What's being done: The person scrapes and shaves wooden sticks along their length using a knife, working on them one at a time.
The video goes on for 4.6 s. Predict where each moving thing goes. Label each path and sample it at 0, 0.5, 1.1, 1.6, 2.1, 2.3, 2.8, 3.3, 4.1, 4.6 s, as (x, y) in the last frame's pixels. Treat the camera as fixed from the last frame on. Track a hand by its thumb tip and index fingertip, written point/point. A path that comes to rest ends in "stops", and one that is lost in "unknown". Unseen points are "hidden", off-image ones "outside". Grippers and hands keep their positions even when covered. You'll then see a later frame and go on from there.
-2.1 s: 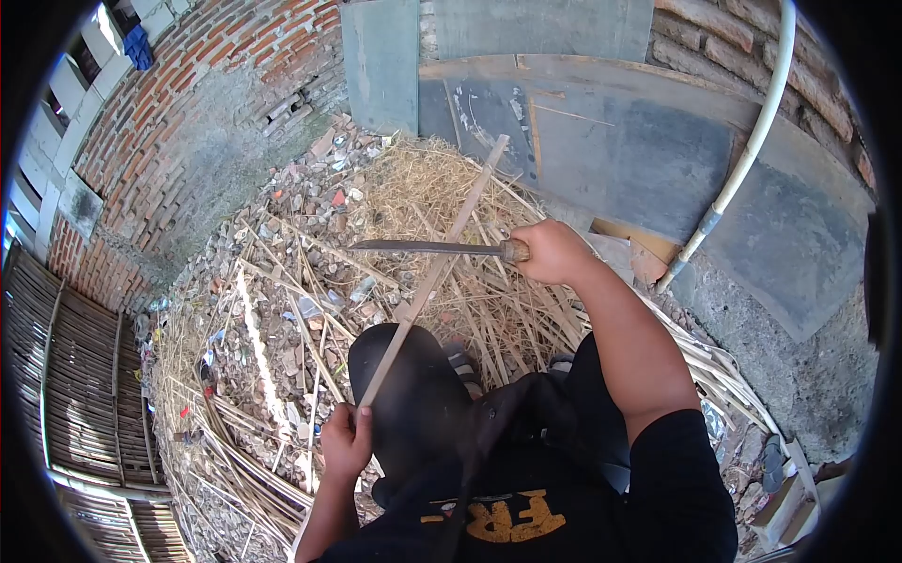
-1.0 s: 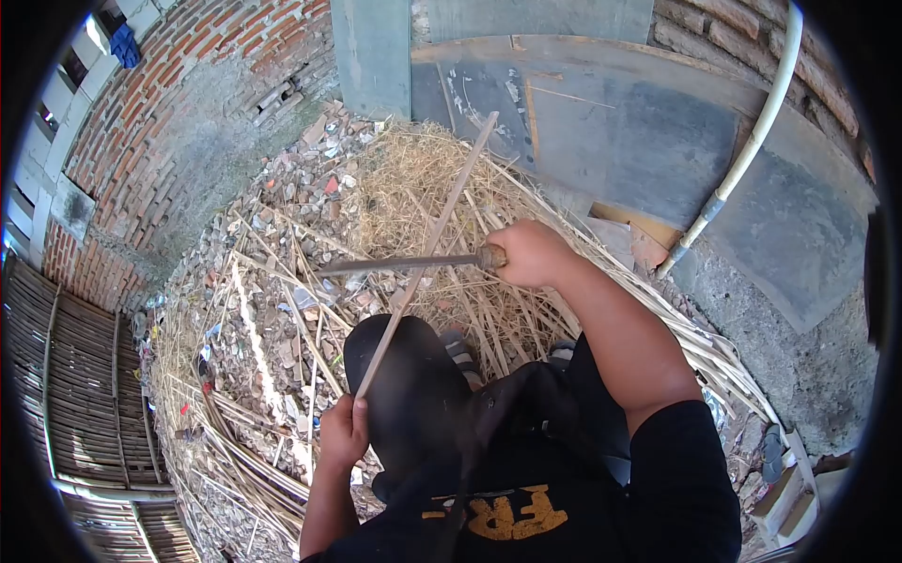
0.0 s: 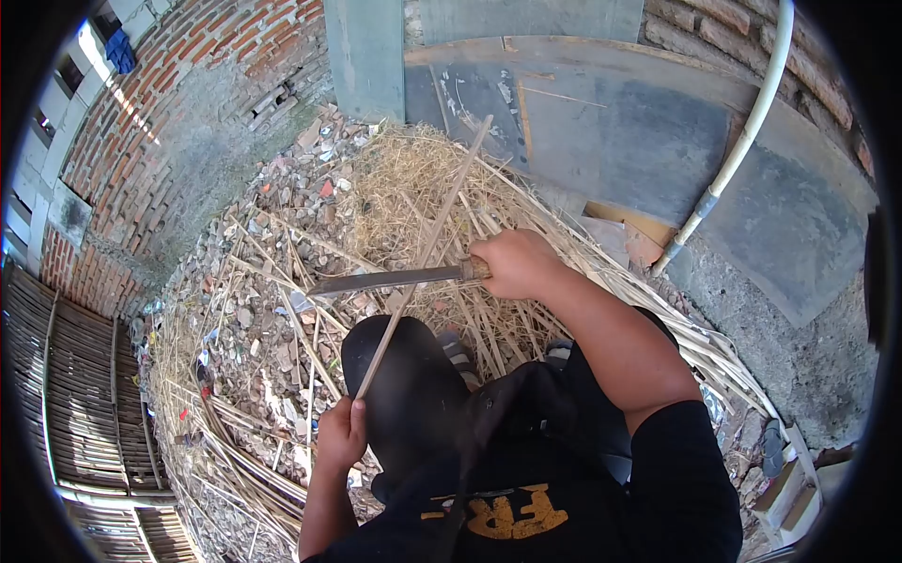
long knife with wooden handle: (406, 277) (401, 270) (391, 284) (399, 257) (406, 241) (397, 284) (422, 220) (395, 293) (405, 250) (401, 285)
right hand: (495, 278)/(487, 267) (486, 278)/(478, 270) (476, 287)/(471, 275) (479, 270)/(476, 264) (484, 263)/(480, 255) (482, 283)/(478, 275) (492, 255)/(489, 243) (482, 287)/(476, 279) (488, 266)/(481, 259) (491, 280)/(480, 273)

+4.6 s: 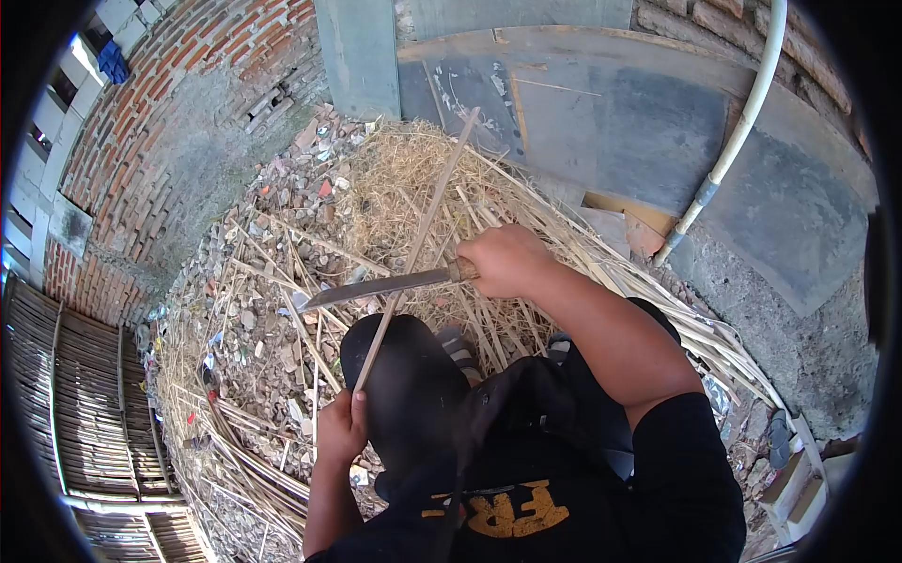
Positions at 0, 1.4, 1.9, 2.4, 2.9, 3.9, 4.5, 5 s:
long knife with wooden handle: (396, 283) (392, 283) (401, 245) (397, 256) (396, 255) (397, 265) (399, 255) (413, 235)

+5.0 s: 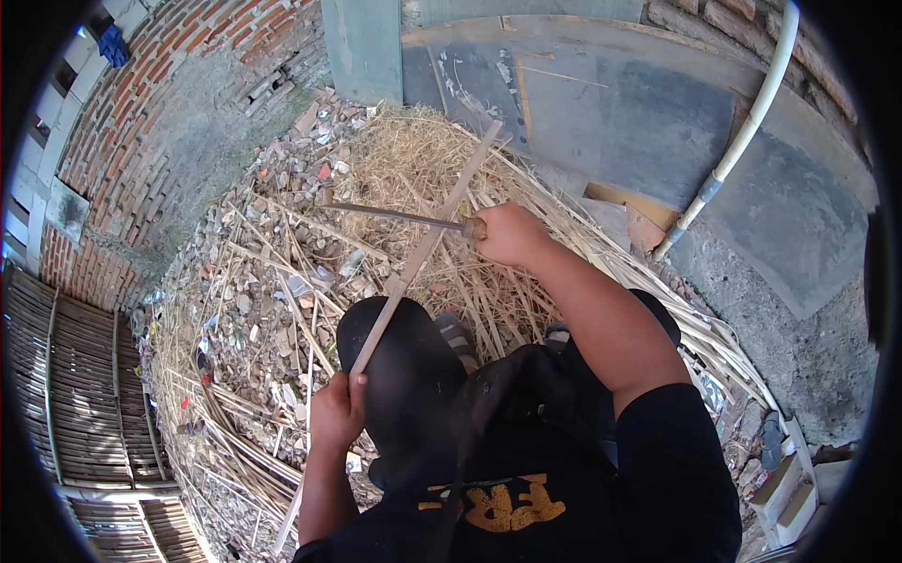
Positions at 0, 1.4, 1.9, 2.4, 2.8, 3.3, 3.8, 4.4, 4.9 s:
long knife with wooden handle: (414, 218) (407, 227) (452, 151) (421, 191) (404, 240) (437, 168) (417, 211) (428, 183) (407, 255)
long flat wooden stick: (403, 281) (404, 274) (399, 269) (392, 269) (395, 266) (397, 269) (399, 273) (382, 262) (389, 266)
left hand: (362, 375)/(349, 395) (361, 374)/(349, 395) (359, 372)/(348, 394) (356, 370)/(349, 395) (357, 370)/(350, 392) (353, 373)/(346, 396) (355, 376)/(347, 399) (352, 385)/(344, 393) (358, 368)/(354, 373)
right hand: (488, 247)/(481, 239) (493, 243)/(488, 232) (511, 203)/(514, 195) (493, 225)/(491, 215) (490, 247)/(483, 236) (499, 213)/(506, 201) (499, 232)/(497, 219) (503, 215)/(506, 193) (489, 251)/(482, 233)

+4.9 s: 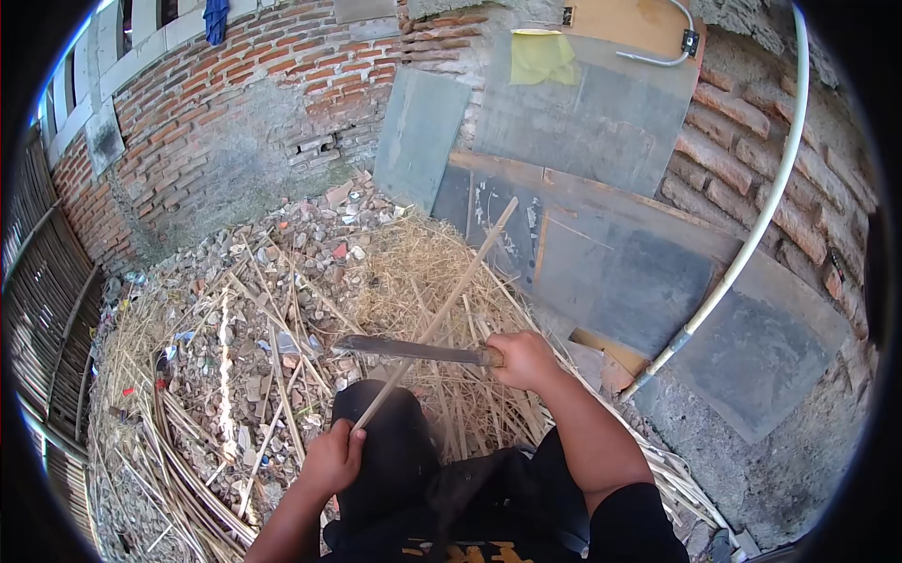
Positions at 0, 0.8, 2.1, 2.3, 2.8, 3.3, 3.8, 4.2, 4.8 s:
long knife with wooden handle: (426, 352) (413, 373) (450, 309) (417, 354) (423, 342) (458, 302) (419, 339) (458, 308) (438, 331)
right hand: (494, 366)/(492, 351) (484, 380)/(482, 371) (496, 351)/(498, 343) (484, 375)/(483, 368) (487, 371)/(482, 362) (503, 347)/(504, 337) (490, 365)/(487, 357) (502, 354)/(505, 343) (500, 362)/(495, 353)

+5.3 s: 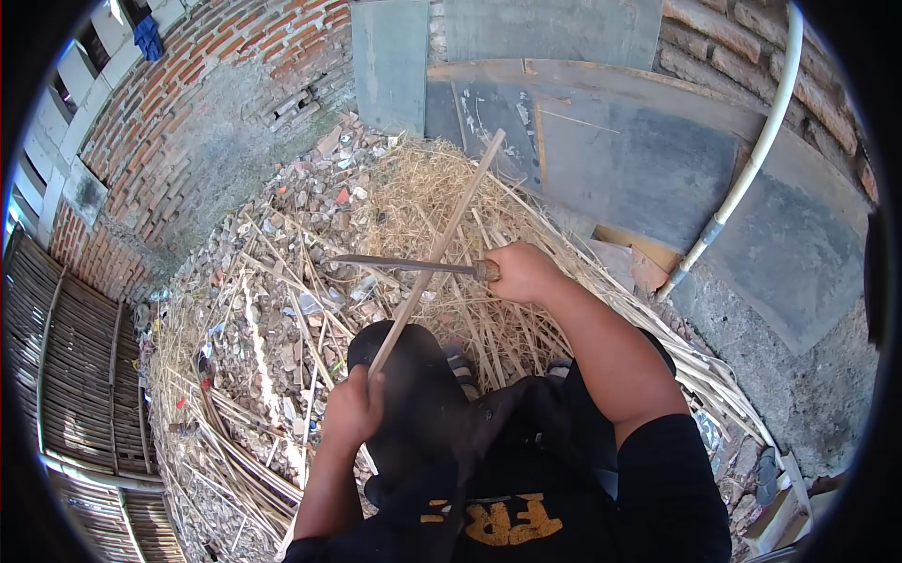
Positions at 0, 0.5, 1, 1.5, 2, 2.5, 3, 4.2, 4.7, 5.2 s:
long knife with wooden handle: (421, 266) (415, 279) (415, 283) (413, 283) (413, 283) (413, 283) (438, 223) (419, 266) (408, 290) (406, 291)
right hand: (497, 285)/(492, 274) (496, 292)/(489, 283) (495, 294)/(488, 287) (494, 295)/(486, 284) (493, 294)/(486, 284) (493, 296)/(487, 285) (501, 265)/(501, 257) (493, 290)/(489, 282) (488, 300)/(486, 289) (489, 300)/(485, 291)

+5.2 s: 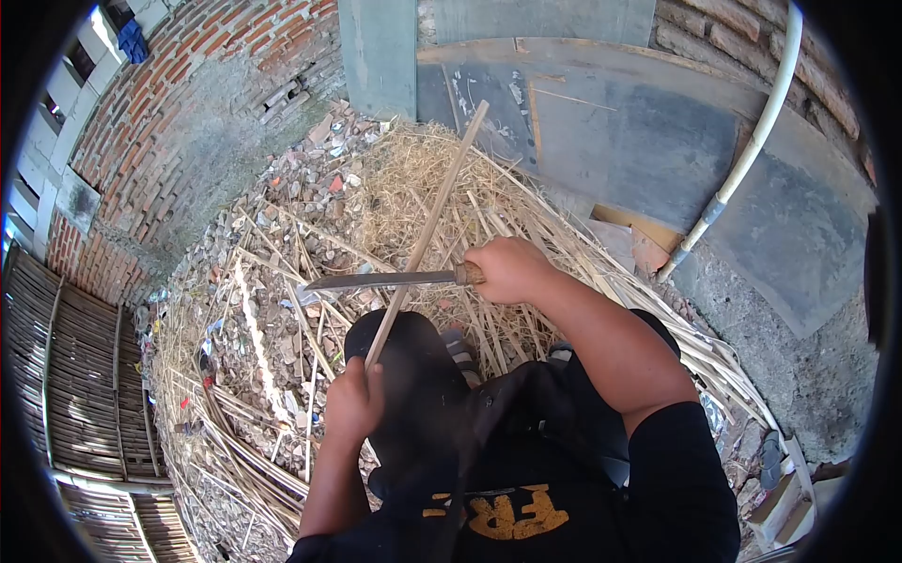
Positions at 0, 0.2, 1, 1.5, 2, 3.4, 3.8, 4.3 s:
long knife with wooden handle: (400, 279) (399, 282) (402, 282) (402, 270) (401, 280) (407, 257) stops

